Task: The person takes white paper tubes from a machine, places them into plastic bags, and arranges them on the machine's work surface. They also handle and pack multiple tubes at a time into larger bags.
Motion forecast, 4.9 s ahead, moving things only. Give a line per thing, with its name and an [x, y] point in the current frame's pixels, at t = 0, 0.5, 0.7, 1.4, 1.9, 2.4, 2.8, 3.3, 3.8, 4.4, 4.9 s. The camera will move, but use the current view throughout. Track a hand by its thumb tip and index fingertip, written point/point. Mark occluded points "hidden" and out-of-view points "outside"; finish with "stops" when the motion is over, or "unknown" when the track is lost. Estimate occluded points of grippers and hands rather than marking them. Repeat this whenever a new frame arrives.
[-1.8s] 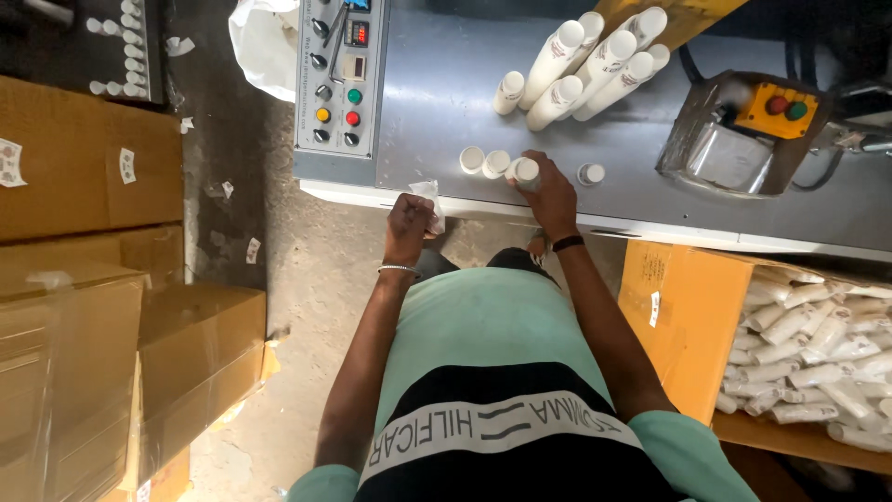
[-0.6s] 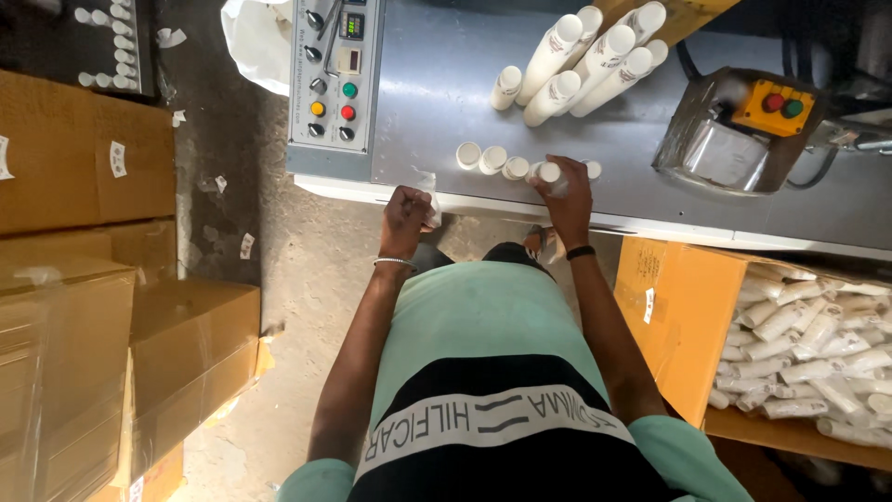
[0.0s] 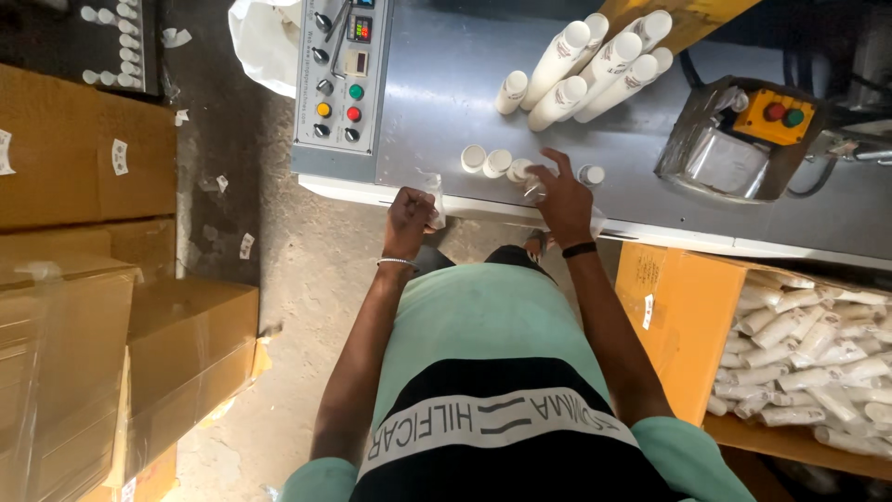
short white paper cup stack: [520, 170] [520, 170] [520, 170] [520, 170] [520, 170] [514, 175] [506, 239] [525, 215] [569, 242] hidden hidden
clear plastic bag: [433, 202] [432, 201] [428, 200] [481, 201] [497, 204] [514, 160] [506, 236] [526, 205] [566, 242] hidden hidden
left hand: [429, 199]/[427, 200] [428, 197]/[426, 200] [428, 198]/[426, 201] [487, 210]/[472, 213] [499, 227]/[508, 235] [511, 205]/[524, 188] [491, 253]/[493, 227] [501, 201]/[510, 193] [550, 239]/[552, 226] [599, 236]/[598, 222] outside
right hand: [536, 200]/[530, 174] [530, 192]/[546, 162] [535, 194]/[550, 163] [519, 196]/[525, 194] [516, 237]/[510, 230] [535, 184]/[525, 160] [508, 253]/[517, 243] [526, 170]/[521, 165] [551, 268]/[565, 209] [760, 197]/[763, 185] unknown

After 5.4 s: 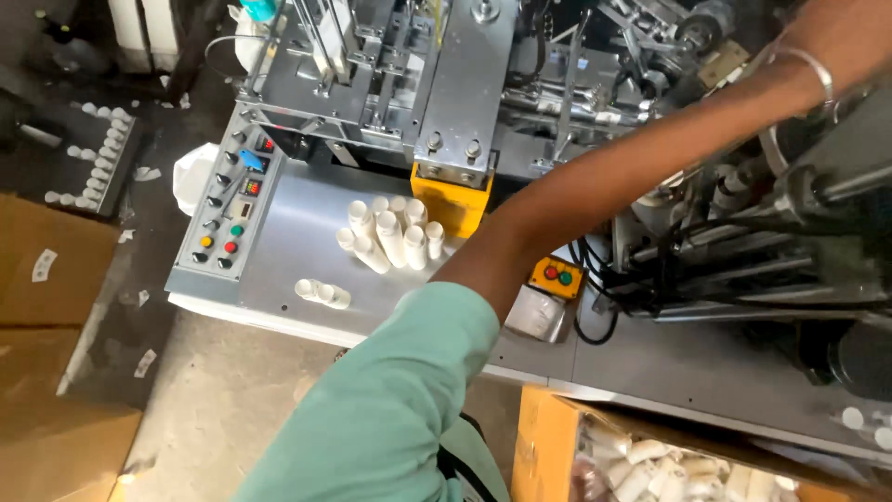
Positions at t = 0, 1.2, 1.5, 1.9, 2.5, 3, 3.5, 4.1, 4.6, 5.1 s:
long white paper cup stack: hidden [381, 340] [315, 339] [258, 348] [193, 335] [207, 329] [273, 335] [268, 330] [285, 332] [302, 331]
short white paper cup stack: hidden hidden hidden [432, 284] [363, 304] [354, 296] [346, 295] stops
short white paper cup stack: hidden hidden hidden hidden hidden hidden hidden [346, 297] [336, 293] [314, 287]
left hand: [880, 60]/outside [228, 356]/[247, 327] [264, 377]/[312, 339] [254, 330]/[280, 294] [181, 301]/[205, 285] [185, 296]/[220, 283] [231, 338]/[258, 309] [257, 335]/[268, 316] [273, 331]/[279, 328] [295, 336]/[290, 328]
right hand: [631, 468]/[650, 459] [459, 357]/[468, 314] [330, 307]/[346, 277] [347, 293]/[372, 273] [317, 303]/[343, 289] [307, 294]/[326, 279] [320, 276]/[326, 270] [324, 311]/[344, 289] [342, 312]/[353, 288] [316, 298]/[314, 280]

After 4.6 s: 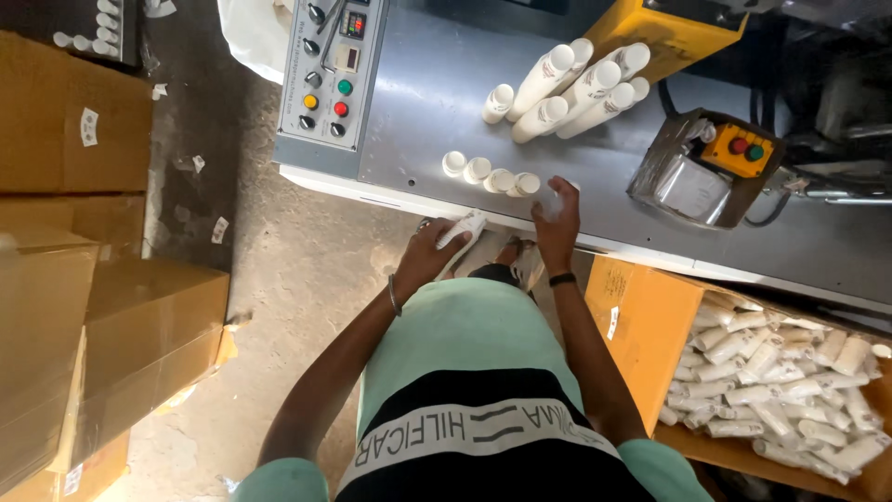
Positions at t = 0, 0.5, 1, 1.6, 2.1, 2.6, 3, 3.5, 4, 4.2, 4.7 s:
few nested white paper cups: [567, 193] [567, 193] [567, 193] [543, 211] [566, 220] [610, 209] [570, 200] [580, 207] [616, 192] [608, 189] [695, 210]
long white paper cup stack: [463, 231] [465, 227] [473, 225] [496, 240] [529, 243] [571, 221] [562, 203] [559, 201] [566, 197] stops
clear plastic bag: hidden hidden hidden hidden hidden hidden [523, 242] [520, 240] [542, 241] [519, 244] [571, 249]
left hand: [468, 236]/[459, 227] [475, 235]/[455, 223] [483, 231]/[465, 224] [497, 235]/[492, 224] [517, 228]/[522, 232] [510, 212]/[526, 228] [509, 229]/[506, 237] [513, 228]/[508, 234] [518, 229]/[512, 236] [512, 238]/[509, 242] [573, 245]/[552, 245]
right hand: [532, 207]/[550, 179] [515, 194]/[516, 172] [507, 196]/[506, 181] [552, 200]/[556, 192] [550, 231]/[540, 218] [542, 241]/[550, 211] [545, 209]/[563, 182] [553, 208]/[574, 182] [577, 192]/[599, 171] [584, 190]/[607, 165] [567, 268]/[577, 239]

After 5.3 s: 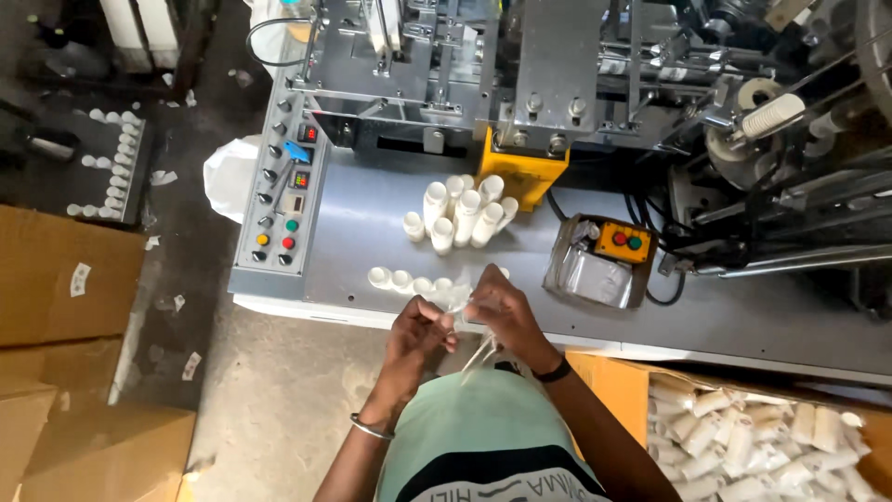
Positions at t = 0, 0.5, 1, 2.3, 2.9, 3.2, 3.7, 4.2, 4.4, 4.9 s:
short white paper cup stack: [442, 289] [442, 289] [442, 289] [442, 289] [442, 289] [442, 289] [442, 289] [456, 318] [446, 337] [458, 331]
clear plastic bag: [454, 296] [467, 304] [477, 290] hidden hidden hidden hidden hidden hidden hidden
clear plastic bag: hidden hidden hidden hidden [469, 312] [460, 296] [458, 311] [457, 318] [447, 337] [460, 319]
left hand: [450, 320]/[441, 322] [454, 335]/[457, 326] [465, 325]/[473, 303] [483, 349]/[483, 337] [464, 305]/[468, 308] [450, 307]/[445, 311] [461, 341]/[456, 339] [448, 352]/[457, 325] [440, 344]/[441, 320] [464, 295]/[462, 278]
right hand: [463, 314]/[468, 309] [468, 348]/[462, 332] [484, 297]/[478, 282] [559, 358]/[557, 346] [505, 311]/[515, 301] [467, 309]/[473, 307] [468, 346]/[470, 344] [468, 327]/[471, 320] [451, 352]/[454, 352] [476, 295]/[475, 286]

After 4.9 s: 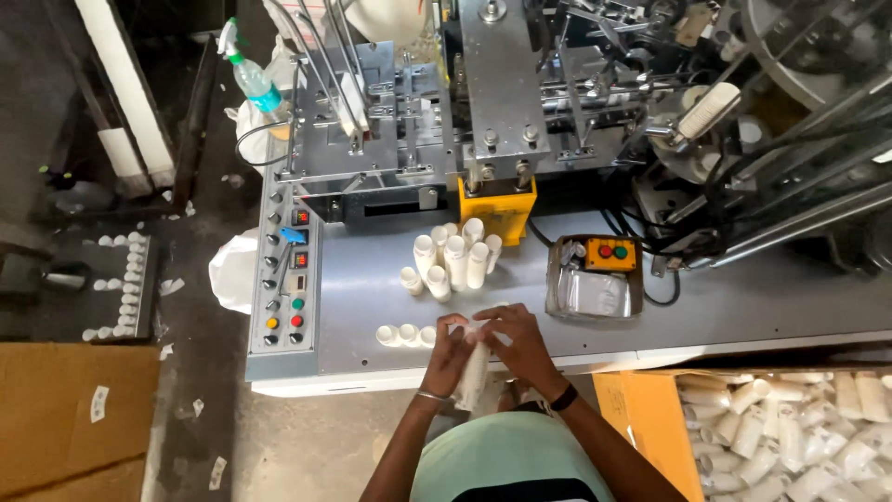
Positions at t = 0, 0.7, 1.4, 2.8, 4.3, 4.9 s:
clear plastic bag: hidden hidden [600, 285] [594, 291] [546, 362] [400, 327]
left hand: [472, 339]/[467, 324] [536, 387]/[533, 372] [538, 383]/[534, 366] [548, 390]/[540, 374] [527, 363]/[521, 363] [373, 349]/[376, 349]
right hand: [482, 336]/[480, 328] [675, 427]/[670, 406] [606, 298]/[603, 287] [610, 293]/[612, 290] [530, 368]/[550, 345] [539, 349]/[540, 349]

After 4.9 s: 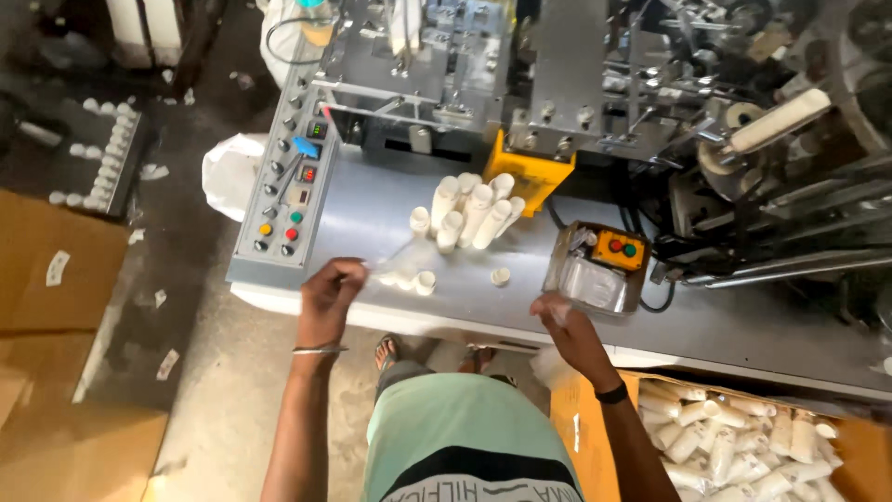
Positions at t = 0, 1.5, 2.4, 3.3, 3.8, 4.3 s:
short white paper cup stack: [422, 283] [427, 282] [418, 335] hidden hidden hidden
clear plastic bag: [400, 262] [431, 276] [416, 336] hidden hidden hidden
clear plastic bag: [552, 356] hidden hidden [562, 354] [451, 303] [435, 303]
left hand: [367, 277]/[370, 278] [421, 306]/[425, 293] [424, 323]/[423, 305] [475, 338]/[478, 314] [452, 285]/[438, 293] [435, 285]/[416, 288]
right hand: [530, 317]/[531, 317] [449, 278]/[431, 266] [407, 333]/[405, 325] [561, 356]/[560, 335] [457, 317]/[467, 303] [427, 303]/[439, 294]

